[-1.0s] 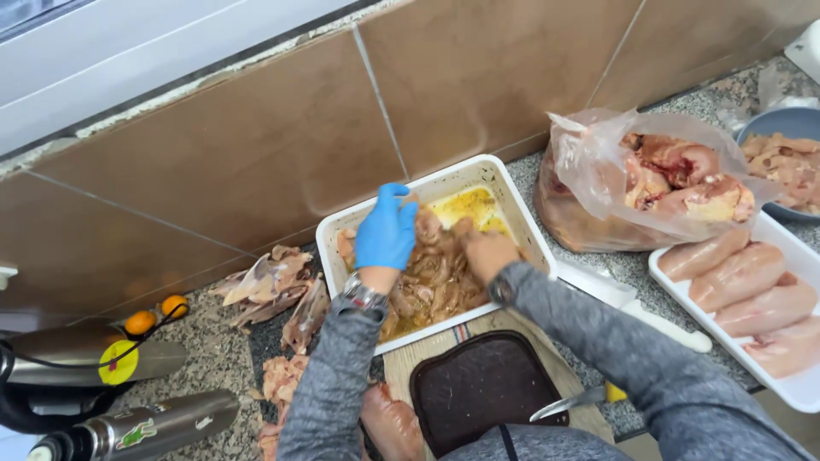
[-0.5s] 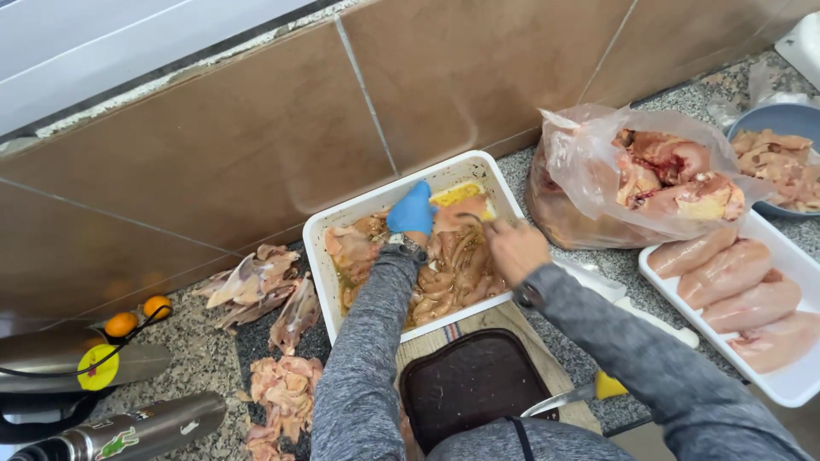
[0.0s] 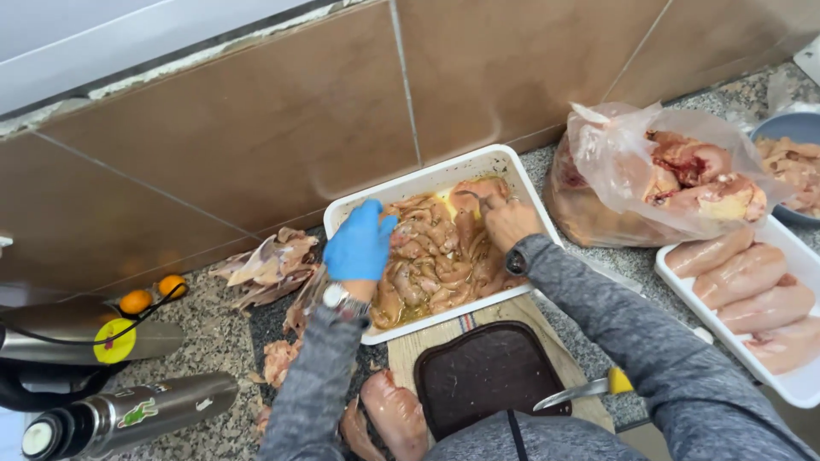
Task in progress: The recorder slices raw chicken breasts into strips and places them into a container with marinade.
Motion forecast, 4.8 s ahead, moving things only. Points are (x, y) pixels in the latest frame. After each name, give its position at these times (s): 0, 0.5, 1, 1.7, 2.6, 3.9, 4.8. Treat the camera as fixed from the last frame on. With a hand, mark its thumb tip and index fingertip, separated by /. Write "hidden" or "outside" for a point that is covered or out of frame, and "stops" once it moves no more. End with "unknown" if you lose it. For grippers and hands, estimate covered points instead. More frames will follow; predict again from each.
metal fork: (479, 201) (477, 196) (511, 208) (396, 230) (378, 236) (457, 244) (528, 287)
marinated chicken strips: (433, 254) (430, 260) (426, 263) (400, 277) (394, 281) (418, 265) (436, 267)
left hand: (389, 223)/(378, 218) (346, 294)/(334, 290) (349, 310)/(337, 305) (333, 325)/(330, 319) (324, 332)/(320, 327) (354, 319)/(350, 312) (353, 306)/(392, 272)
right hand: (494, 217)/(488, 208) (497, 210)/(487, 200) (525, 226)/(527, 225) (426, 232)/(419, 223) (409, 236)/(393, 226) (470, 237)/(465, 235) (518, 313)/(513, 302)

